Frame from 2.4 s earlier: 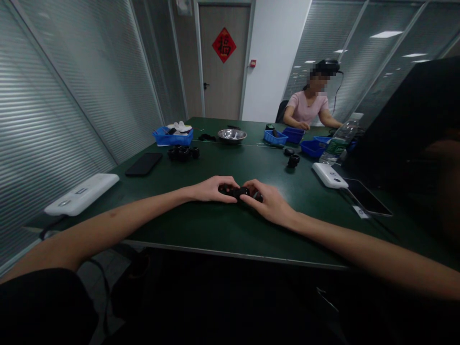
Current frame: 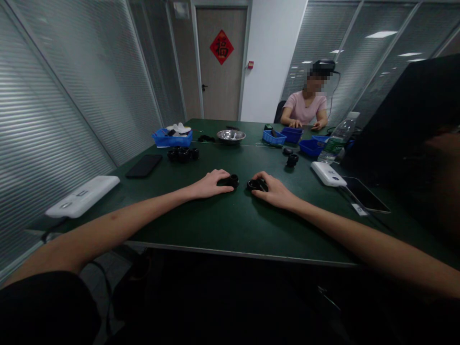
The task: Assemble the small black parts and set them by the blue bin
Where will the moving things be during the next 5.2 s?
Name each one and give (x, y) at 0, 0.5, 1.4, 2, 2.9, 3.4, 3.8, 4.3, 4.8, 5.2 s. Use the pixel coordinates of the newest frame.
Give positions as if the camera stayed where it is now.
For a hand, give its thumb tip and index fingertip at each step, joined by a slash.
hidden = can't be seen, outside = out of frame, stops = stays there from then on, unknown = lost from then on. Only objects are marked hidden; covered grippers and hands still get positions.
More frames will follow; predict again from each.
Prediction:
black plastic part with copper contacts: (228, 181) (228, 181) (226, 180) (229, 181) (284, 160) stops
black plastic part: (257, 185) (257, 185) (237, 174) (239, 177) (285, 155) stops
left hand: (233, 189)/(234, 181) (233, 189)/(234, 181) (233, 189)/(234, 182) (232, 190)/(234, 180) (232, 190)/(233, 174) (232, 190)/(234, 175) (232, 190)/(234, 175) (228, 181)/(231, 173) (175, 151)/(171, 142) (178, 159)/(171, 148)
right hand: (254, 191)/(254, 182) (254, 192)/(254, 182) (236, 180)/(230, 169) (234, 186)/(232, 166) (279, 161)/(285, 153) (285, 160)/(292, 154) (285, 160)/(293, 152) (256, 168)/(253, 162) (215, 250)/(207, 248) (214, 265)/(206, 258)

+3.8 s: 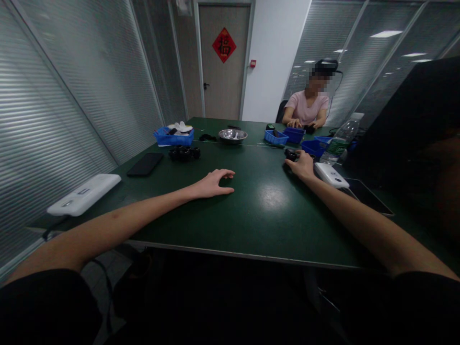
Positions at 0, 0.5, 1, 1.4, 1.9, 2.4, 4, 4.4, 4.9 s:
black plastic part with copper contacts: (175, 153) (175, 153) (174, 152) (173, 152) (195, 163) (235, 185) (238, 189) (236, 188) (234, 188)
left hand: (233, 191)/(236, 175) (229, 181)/(233, 173) (177, 150)/(172, 140) (179, 158)/(172, 147) unknown
right hand: (287, 160)/(295, 153) (258, 169)/(255, 163) (217, 251)/(208, 249) (215, 266)/(207, 259) (215, 265)/(207, 259) (255, 192)/(250, 191) (303, 159)/(317, 147) (239, 187)/(237, 182) (241, 193)/(236, 191)

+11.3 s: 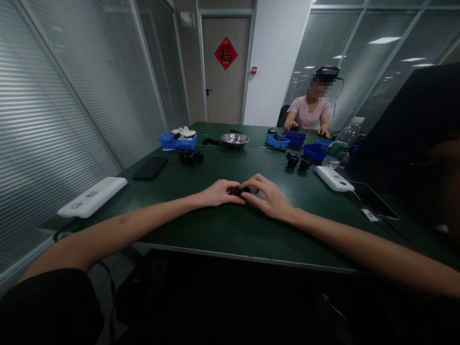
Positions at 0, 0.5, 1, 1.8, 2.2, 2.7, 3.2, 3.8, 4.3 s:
left hand: (246, 203)/(243, 196) (246, 203)/(247, 194) (246, 203)/(248, 192) (246, 203)/(246, 194) (246, 202)/(248, 192) (245, 203)/(247, 193) (244, 202)/(248, 193) (249, 203)/(251, 193) (249, 201)/(252, 192)
right hand: (245, 196)/(240, 190) (246, 195)/(242, 190) (245, 194)/(243, 188) (246, 196)/(242, 190) (248, 194)/(243, 188) (254, 193)/(244, 190) (247, 195)/(242, 192) stops

